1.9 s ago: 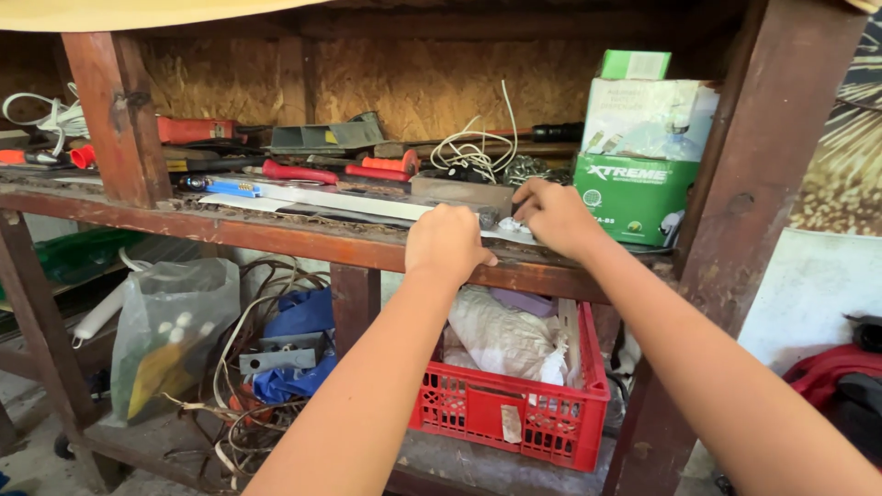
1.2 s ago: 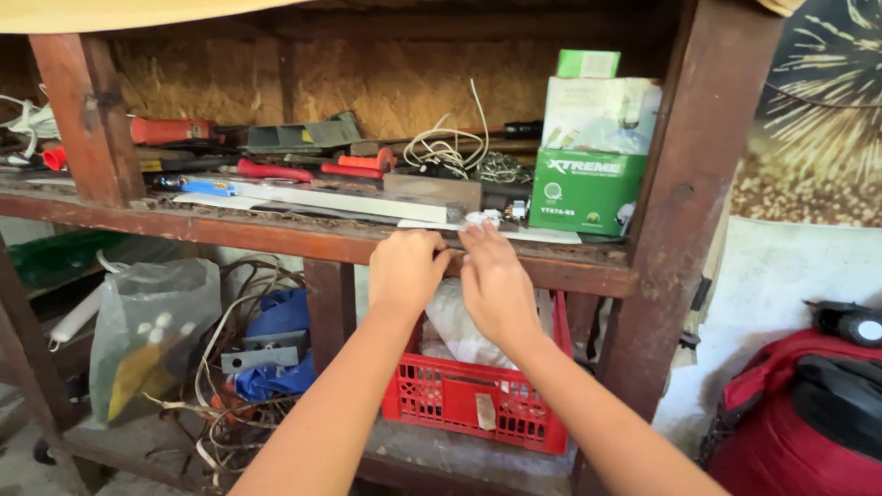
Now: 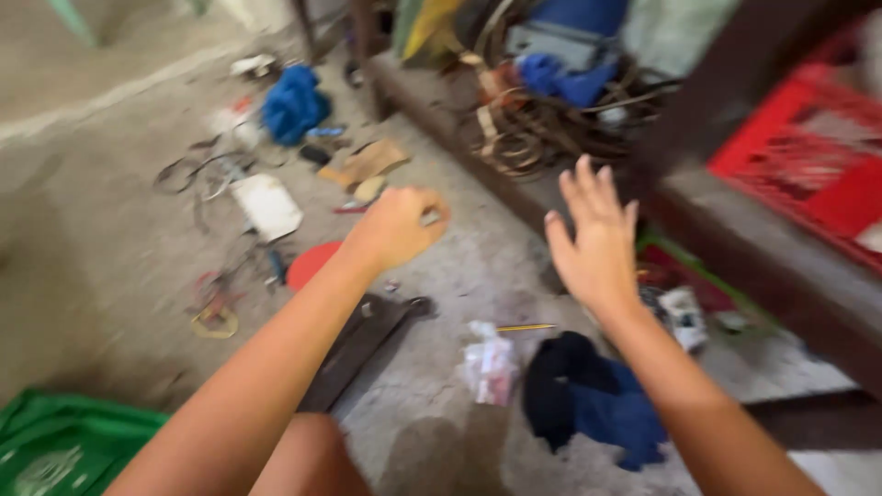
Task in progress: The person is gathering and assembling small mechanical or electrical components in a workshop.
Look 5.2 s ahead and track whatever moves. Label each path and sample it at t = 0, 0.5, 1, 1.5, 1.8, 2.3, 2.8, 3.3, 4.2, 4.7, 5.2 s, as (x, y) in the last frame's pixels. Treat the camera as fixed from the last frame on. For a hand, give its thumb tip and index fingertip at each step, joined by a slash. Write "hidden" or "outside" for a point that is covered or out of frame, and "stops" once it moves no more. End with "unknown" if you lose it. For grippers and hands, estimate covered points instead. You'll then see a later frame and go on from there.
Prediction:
green tote bag: (69, 448) (69, 448) (69, 448) (23, 477) outside (38, 414) (73, 397) stops
orange pipe elbow: hidden (205, 394) (205, 394) (205, 394) (205, 394) (205, 394) (210, 391) (225, 350) (381, 272) (439, 281) (461, 294)
black cloth: (555, 386) (555, 386) (555, 386) (555, 386) (555, 386) (555, 386) (555, 386) (555, 386) (555, 386) (570, 383) (560, 362)
left hand: (439, 226)/(442, 216) (276, 371)/(279, 368) (267, 411)/(269, 387) (138, 473)/(162, 432) (42, 407)/(35, 392) (42, 366)/(53, 346) (194, 411)/(206, 393) (218, 374)/(225, 361) (371, 265)/(365, 266) (428, 278)/(424, 277) (449, 289)/(449, 275)
right hand: (553, 217)/(571, 169) (377, 308)/(384, 285) (292, 330)/(304, 314) (207, 327)/(223, 308) (189, 333)/(206, 316) (174, 329)/(189, 318) (228, 307)/(241, 303) (371, 264)/(382, 254) (508, 297)/(509, 305) (593, 340)/(615, 348) (586, 329)/(591, 341)

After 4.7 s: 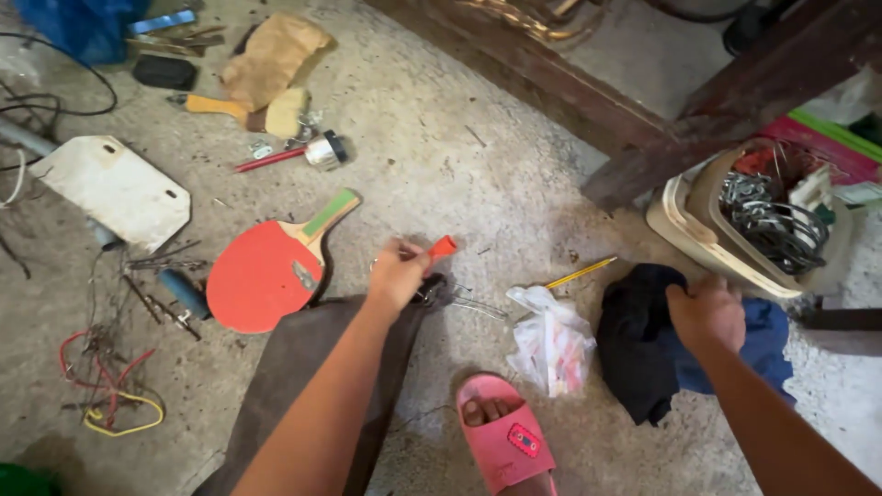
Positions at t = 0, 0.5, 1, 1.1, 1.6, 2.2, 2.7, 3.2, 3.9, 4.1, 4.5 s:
orange pipe elbow: (438, 249) (478, 264) (488, 246) (491, 242) (505, 216) (435, 214) (385, 230) (388, 219) (383, 246) (403, 247) (434, 216)
black cloth: (639, 340) (624, 318) (542, 278) (553, 287) (526, 279) (473, 275) (429, 267) (414, 265) (492, 283) (496, 300) (484, 346)
left hand: (425, 257)/(417, 254) (462, 270)/(454, 247) (508, 253)/(506, 240) (518, 256)/(517, 239) (496, 211)/(491, 186) (437, 215)/(433, 196) (361, 208)/(386, 205) (371, 212)/(362, 203) (372, 216)/(402, 214) (392, 220)/(420, 219) (416, 201)/(435, 182)
right hand: (670, 288)/(697, 288) (661, 276)/(666, 287) (530, 244)/(522, 228) (535, 240)/(528, 243) (550, 209)/(515, 222) (438, 231)/(460, 232) (424, 206)/(419, 200) (384, 223)/(394, 214) (502, 202)/(486, 212) (480, 241)/(472, 230) (452, 241)/(448, 210)

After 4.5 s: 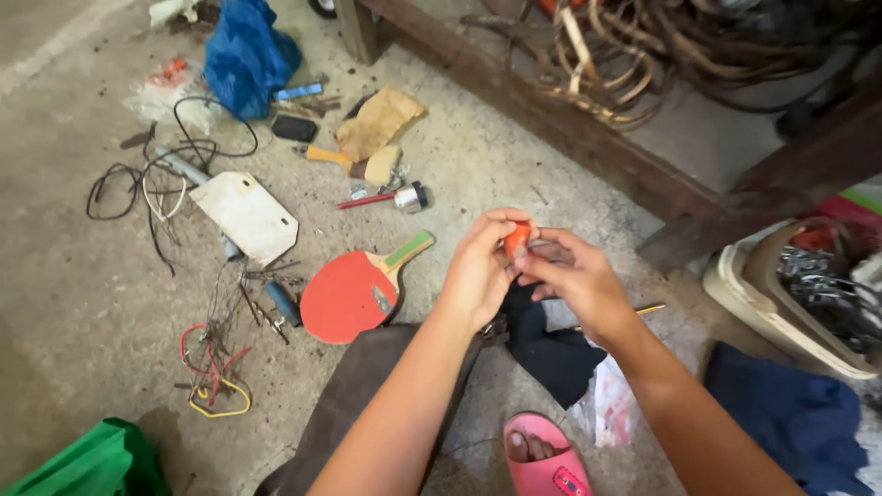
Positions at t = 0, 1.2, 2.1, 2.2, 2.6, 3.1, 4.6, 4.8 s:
orange pipe elbow: (517, 240) hidden outside outside outside outside outside outside

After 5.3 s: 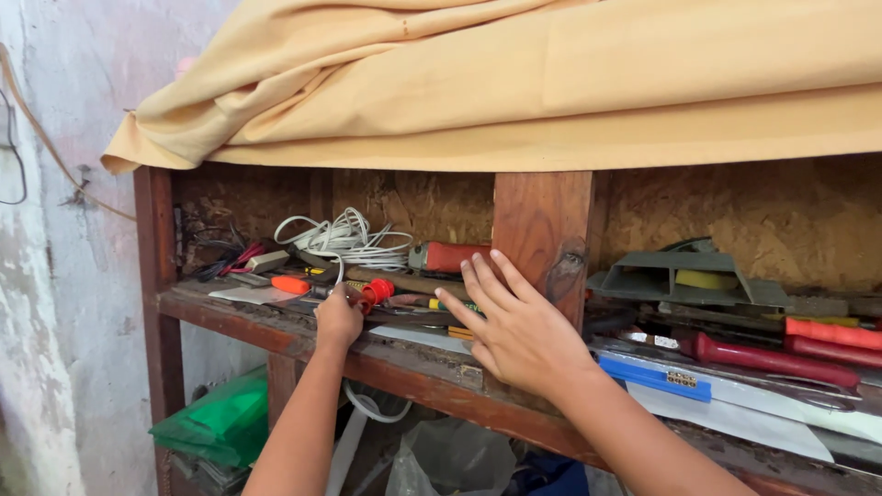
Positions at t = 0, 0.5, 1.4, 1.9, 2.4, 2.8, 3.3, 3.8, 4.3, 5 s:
orange pipe elbow: (362, 303) (364, 295) (366, 285) (366, 285) (366, 285) hidden hidden hidden hidden hidden
left hand: (357, 302)/(356, 293) (351, 299)/(358, 297) (346, 360)/(342, 354) (344, 383)/(339, 383) outside outside outside outside outside outside
right hand: (469, 344)/(443, 283) (470, 335)/(446, 279) (449, 325)/(464, 301) (433, 305)/(443, 296) (360, 468)/(362, 456) outside outside outside outside outside

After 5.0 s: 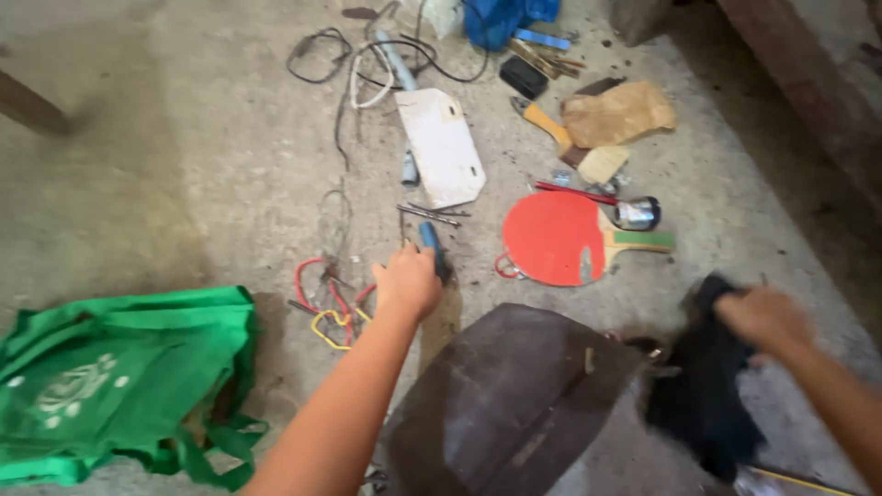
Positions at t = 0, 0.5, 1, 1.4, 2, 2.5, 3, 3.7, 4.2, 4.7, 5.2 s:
black cloth: (706, 383) (513, 246) (494, 247) (497, 249) (535, 260) (566, 219) (531, 218) (538, 206) (603, 288) (624, 297) (619, 292)
metal drill bit: (410, 259) (410, 259) (412, 263) (454, 255) (378, 198) (395, 191) (394, 202) hidden hidden hidden hidden
left hand: (432, 280)/(425, 261) (412, 281)/(417, 279) (415, 284)/(420, 284) (443, 253)/(446, 243) (414, 263)/(401, 252) (380, 234)/(376, 207) (371, 219)/(370, 214) (470, 208)/(469, 199) (512, 227)/(519, 226) (499, 181)/(494, 190) (497, 179)/(499, 157)
right hand: (720, 307)/(732, 318) (553, 205)/(559, 203) (531, 220)/(515, 227) (529, 205)/(493, 223) (537, 213)/(522, 228) (512, 224)/(509, 219) (506, 239)/(555, 217) (537, 197)/(528, 157) (537, 159)/(520, 182) (509, 187)/(496, 191) (502, 191)/(497, 176)

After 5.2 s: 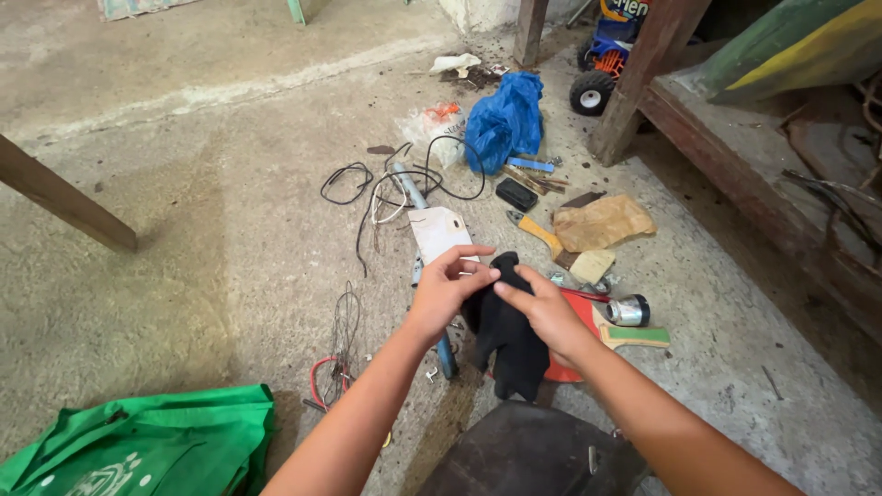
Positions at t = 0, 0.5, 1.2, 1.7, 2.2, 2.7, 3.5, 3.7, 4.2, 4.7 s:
black cloth: (507, 328) (504, 337) (529, 337) (523, 341) (504, 329) (523, 350) (518, 341) (513, 349) (498, 349) (521, 333)
thin dark drill bit: hidden hidden hidden (412, 316) hidden hidden (482, 289) (478, 284) (472, 285) hidden
left hand: (492, 275)/(494, 257) (477, 264)/(479, 256) (420, 307)/(420, 311) (411, 331)/(404, 330) (491, 311)/(488, 311) (490, 300)/(476, 301) (490, 271)/(491, 282) (475, 250)/(479, 262) (466, 251)/(476, 263) (427, 283)/(411, 261)
right hand: (498, 285)/(495, 273) (497, 276)/(492, 277) (539, 281)/(529, 285) (526, 290)/(514, 297) (519, 289)/(505, 294) (514, 299)/(509, 310) (495, 300)/(493, 305) (485, 312)/(479, 319) (479, 316)/(477, 315) (531, 304)/(525, 301)

